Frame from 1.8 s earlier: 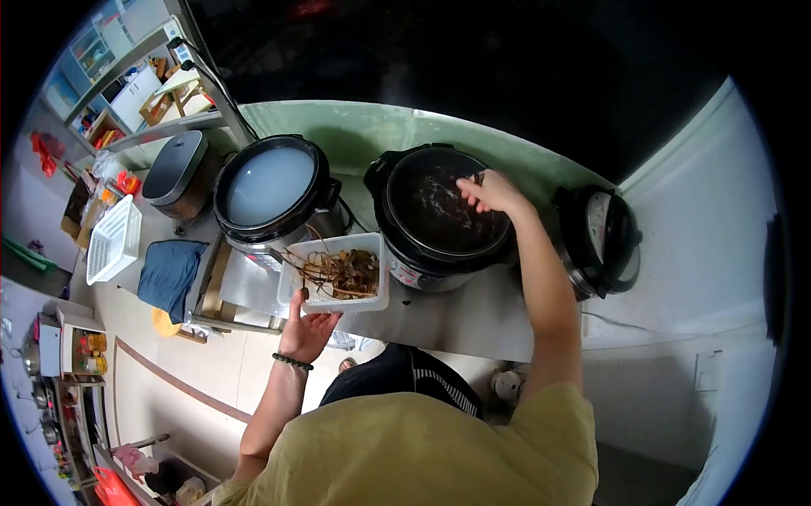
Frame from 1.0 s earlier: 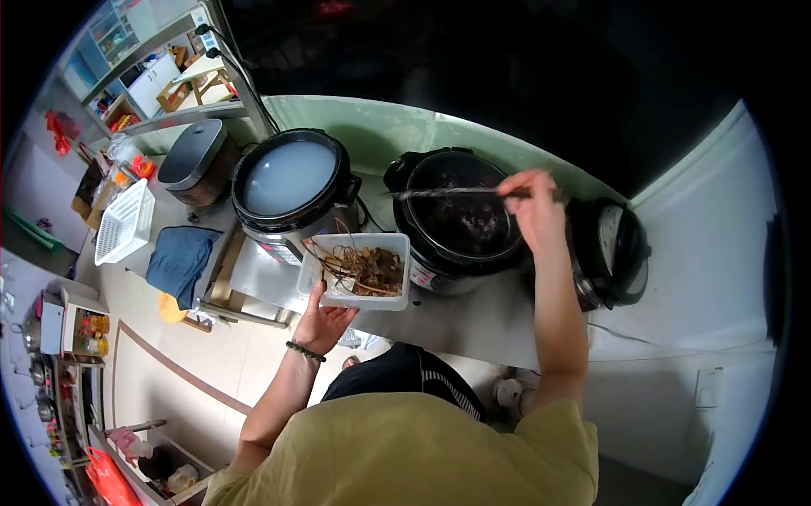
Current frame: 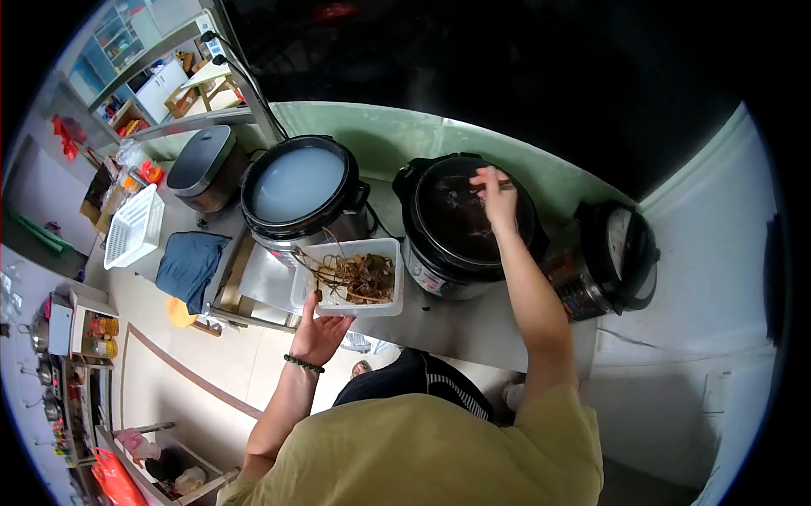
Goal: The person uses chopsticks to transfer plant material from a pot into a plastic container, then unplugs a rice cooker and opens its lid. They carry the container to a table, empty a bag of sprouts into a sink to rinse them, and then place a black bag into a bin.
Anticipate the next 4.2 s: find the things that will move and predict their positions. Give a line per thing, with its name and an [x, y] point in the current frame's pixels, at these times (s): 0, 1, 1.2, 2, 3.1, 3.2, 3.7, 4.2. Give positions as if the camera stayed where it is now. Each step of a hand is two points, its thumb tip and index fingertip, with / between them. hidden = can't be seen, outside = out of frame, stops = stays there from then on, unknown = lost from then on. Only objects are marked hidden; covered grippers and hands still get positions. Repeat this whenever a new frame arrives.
clear plastic container with plant stems: [350, 277] [357, 275] [349, 275] [332, 287] [360, 275] stops
pair of dark chopsticks: [479, 188] [464, 272] [507, 225] [503, 204] [480, 269] [494, 258] [502, 271] [499, 225]
left hand: [310, 293]/[343, 307] [313, 288]/[348, 299] [306, 293]/[343, 301] [290, 307]/[329, 317] [318, 287]/[351, 300] [319, 289]/[352, 301] [319, 285]/[354, 296] [322, 288]/[356, 303]
right hand: [492, 167]/[479, 172] [492, 284]/[477, 279] [532, 212]/[524, 219] [505, 191]/[500, 204] [502, 288]/[490, 284] [523, 271]/[510, 269] [526, 283]/[513, 279] [503, 221]/[502, 235]

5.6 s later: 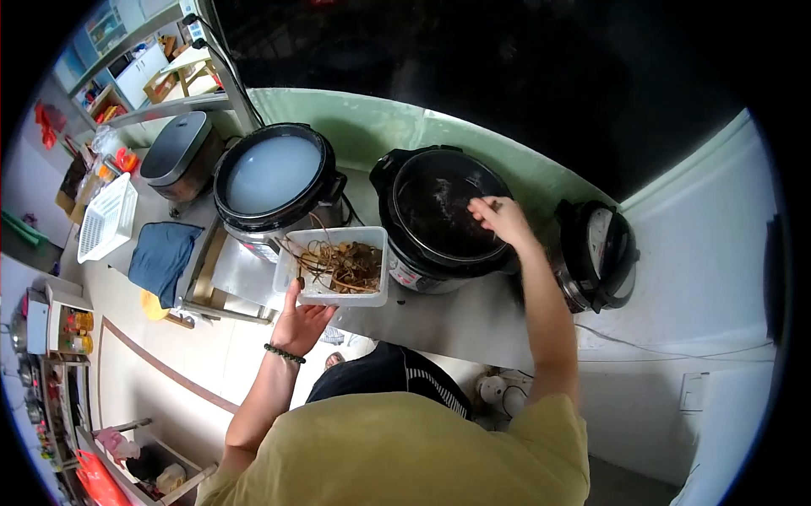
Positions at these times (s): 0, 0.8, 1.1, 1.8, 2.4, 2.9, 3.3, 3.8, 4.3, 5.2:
pair of dark chopsticks: [474, 209] [466, 180] [476, 181] [493, 212] [478, 195] [478, 181] [457, 201] [439, 286] [453, 185] [488, 180]
left hand: [292, 281]/[327, 295] [291, 284]/[326, 300] [292, 285]/[327, 299] [294, 283]/[328, 295] [293, 282]/[327, 297] [293, 287]/[326, 303] [293, 287]/[325, 298] [285, 285]/[322, 294] [278, 296]/[316, 307] [283, 293]/[318, 306]
right hand: [476, 201]/[474, 210] [472, 161]/[460, 168] [520, 170]/[504, 171] [520, 201]/[508, 214] [477, 187]/[479, 201] [503, 164]/[490, 166] [505, 195]/[489, 198] [459, 307]/[452, 293] [452, 170]/[445, 177] [533, 174]/[519, 172]

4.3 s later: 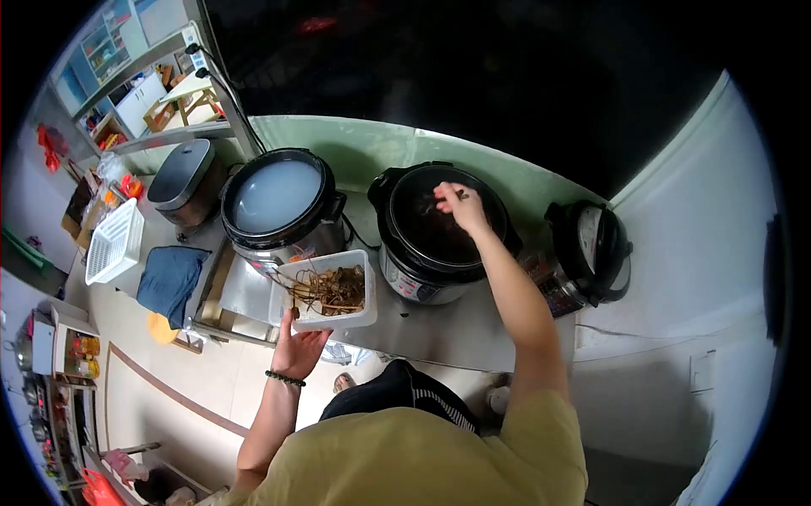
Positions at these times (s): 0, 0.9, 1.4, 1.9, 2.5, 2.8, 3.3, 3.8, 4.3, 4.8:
clear plastic container with plant stems: [326, 291] [328, 291] [335, 277] [328, 282] [329, 287] [341, 278] [342, 284] stops
pair of dark chopsticks: [446, 199] [478, 191] [372, 297] [461, 224] [474, 194] [488, 211] [447, 193] [463, 191] [457, 203] [447, 224]
left hand: [286, 310]/[322, 321] [291, 307]/[324, 321] [293, 294]/[330, 306] [288, 301]/[327, 314] [289, 304]/[326, 316] [299, 294]/[336, 308] [302, 298]/[333, 316] stops
right hand: [444, 184]/[437, 191] [520, 180]/[506, 180] [400, 353]/[388, 336] [468, 215]/[467, 231] [515, 182]/[499, 182] [516, 187]/[499, 197] [440, 179]/[434, 192] [469, 174]/[458, 181] [524, 189]/[509, 192] [446, 225]/[446, 237]

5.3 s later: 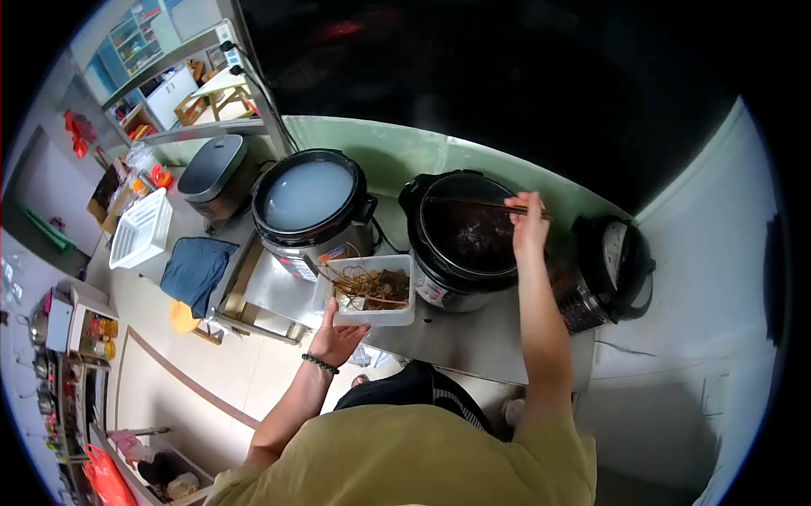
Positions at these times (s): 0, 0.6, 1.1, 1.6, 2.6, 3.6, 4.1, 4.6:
clear plastic container with plant stems: [366, 290] [366, 288] [361, 287] [363, 278] [336, 297] [161, 336] [179, 275] [187, 266]
pair of dark chopsticks: [489, 206] [509, 230] [505, 199] [449, 280] [406, 264] [158, 316] [184, 260] [189, 253]
left hand: [327, 300]/[357, 315] [330, 300]/[358, 316] [324, 300]/[353, 316] [325, 289]/[357, 306] [299, 320]/[324, 316] [145, 358]/[168, 357] [162, 283]/[180, 293] [171, 282]/[180, 292]
right hand: [537, 194]/[521, 196] [520, 222]/[519, 235] [536, 186]/[521, 188] [465, 302]/[455, 290] [470, 240]/[444, 248] [223, 308]/[233, 295] [214, 124]/[220, 123] [226, 50]/[228, 44]

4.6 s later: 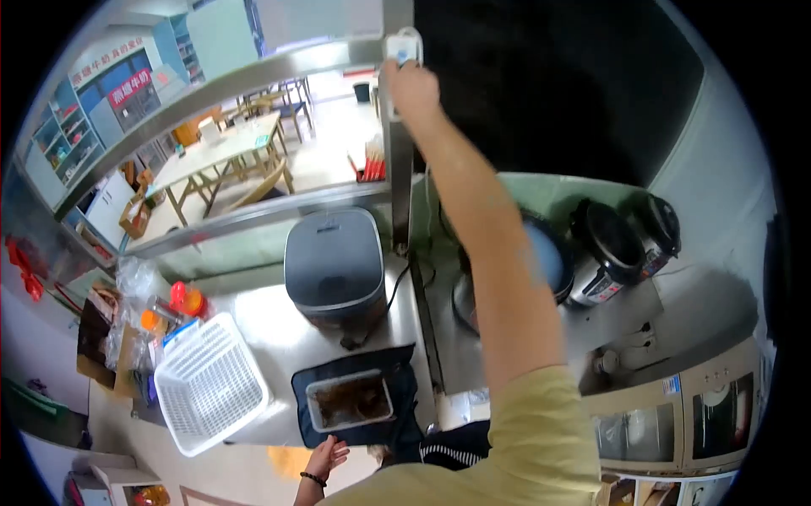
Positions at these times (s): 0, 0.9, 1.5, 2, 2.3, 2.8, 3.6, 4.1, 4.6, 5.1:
black pressure cooker power plug: [408, 67] [464, 394] [464, 405] [463, 415] [463, 415] hidden hidden hidden hidden hidden
black rice cooker power plug: [348, 343] [348, 343] [354, 340] [433, 139] [407, 83] [406, 82] [399, 80] [401, 77] stops
left hand: [327, 433]/[338, 437] [284, 435]/[292, 429] [286, 451]/[299, 446] [298, 409]/[304, 398] [369, 360]/[376, 346] [321, 411]/[327, 403] [307, 424]/[314, 416] [304, 418]/[310, 411] [299, 411]/[306, 406] [295, 475]/[303, 468]
right hand: [397, 76]/[398, 68] [467, 390]/[465, 384] [370, 336]/[372, 335] [425, 169]/[427, 180] [403, 93]/[427, 108] [404, 90]/[426, 104] [395, 86]/[421, 101] [398, 81]/[417, 85] [399, 75]/[422, 77] [364, 194]/[372, 192]

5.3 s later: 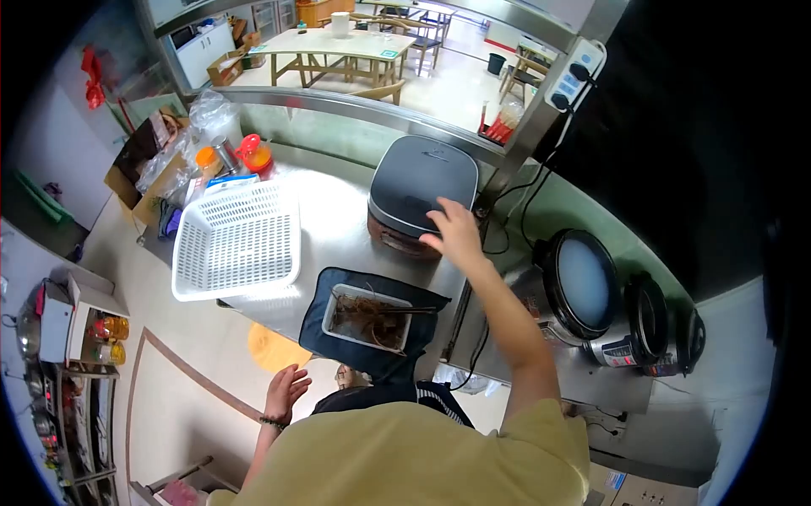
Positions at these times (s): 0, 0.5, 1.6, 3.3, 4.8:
clear plastic container with plant stems: [367, 318] [367, 318] [367, 318] hidden [75, 456]
pair of dark chopsticks: [400, 310] [400, 310] [400, 310] hidden [68, 449]
gray rice cooker lid: [423, 185] [423, 185] [437, 134] hidden hidden
left hand: [289, 369]/[297, 368] [294, 363]/[302, 360] outside unknown
right hand: [426, 240]/[433, 214] [412, 227]/[421, 209] [469, 158]/[477, 150] unknown

